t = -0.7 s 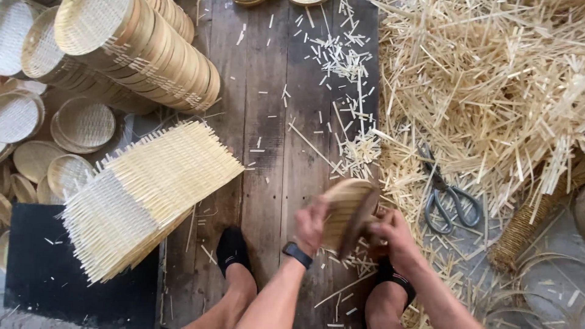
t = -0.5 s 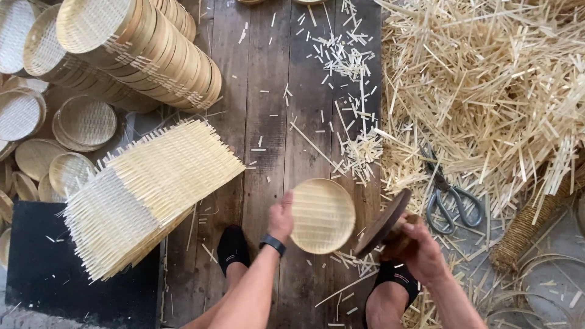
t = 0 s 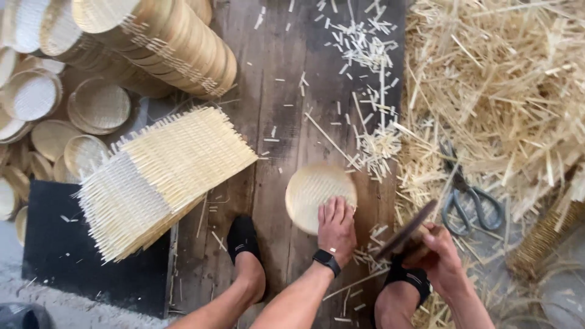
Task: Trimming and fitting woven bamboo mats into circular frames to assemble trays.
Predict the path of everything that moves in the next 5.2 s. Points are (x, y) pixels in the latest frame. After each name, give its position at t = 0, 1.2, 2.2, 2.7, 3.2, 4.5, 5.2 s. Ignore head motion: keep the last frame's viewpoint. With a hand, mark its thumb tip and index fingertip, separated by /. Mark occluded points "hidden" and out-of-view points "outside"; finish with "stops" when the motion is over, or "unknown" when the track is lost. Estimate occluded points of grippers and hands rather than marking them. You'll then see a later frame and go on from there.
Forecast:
round woven bamboo tray: (320, 197) (291, 86) stops
dark wooden disc mold: (407, 230) (382, 220) hidden hidden hidden hidden hidden
square woven bamboo mat: (190, 157) (190, 162) (364, 211) (359, 210) (369, 206) (363, 206) (362, 207)
thin bamboo hoop: hidden hidden hidden hidden hidden outside (401, 294)
left hand: (352, 221)/(349, 204) (218, 184)/(209, 179) (327, 208)/(313, 190) (336, 213)/(314, 171) (358, 245)/(376, 213) (354, 244)/(376, 212) (381, 215)/(390, 236)
right hand: (432, 238)/(422, 227) (425, 229)/(412, 229) (395, 220)/(399, 212) (391, 215)/(400, 212) (473, 233)/(486, 230) outside (400, 243)/(406, 236)

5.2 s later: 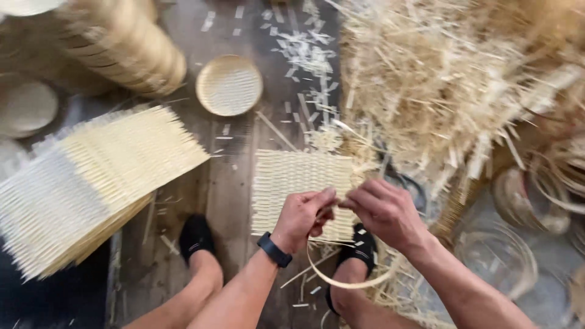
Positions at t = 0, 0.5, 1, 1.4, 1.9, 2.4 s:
thin bamboo hoop: (352, 249) (352, 214) (352, 186) (307, 178) (317, 186) (319, 186)
left hand: (329, 186)/(338, 204) (314, 178)/(325, 219) (275, 154)/(288, 173) (248, 149)/(259, 161) (283, 183)/(280, 176) (286, 184)/(284, 180)
right hand: (347, 205)/(351, 198) (329, 214)/(330, 209) (420, 141)/(423, 149) (356, 163)/(350, 163) (349, 184)/(354, 176) (353, 182)/(356, 178)

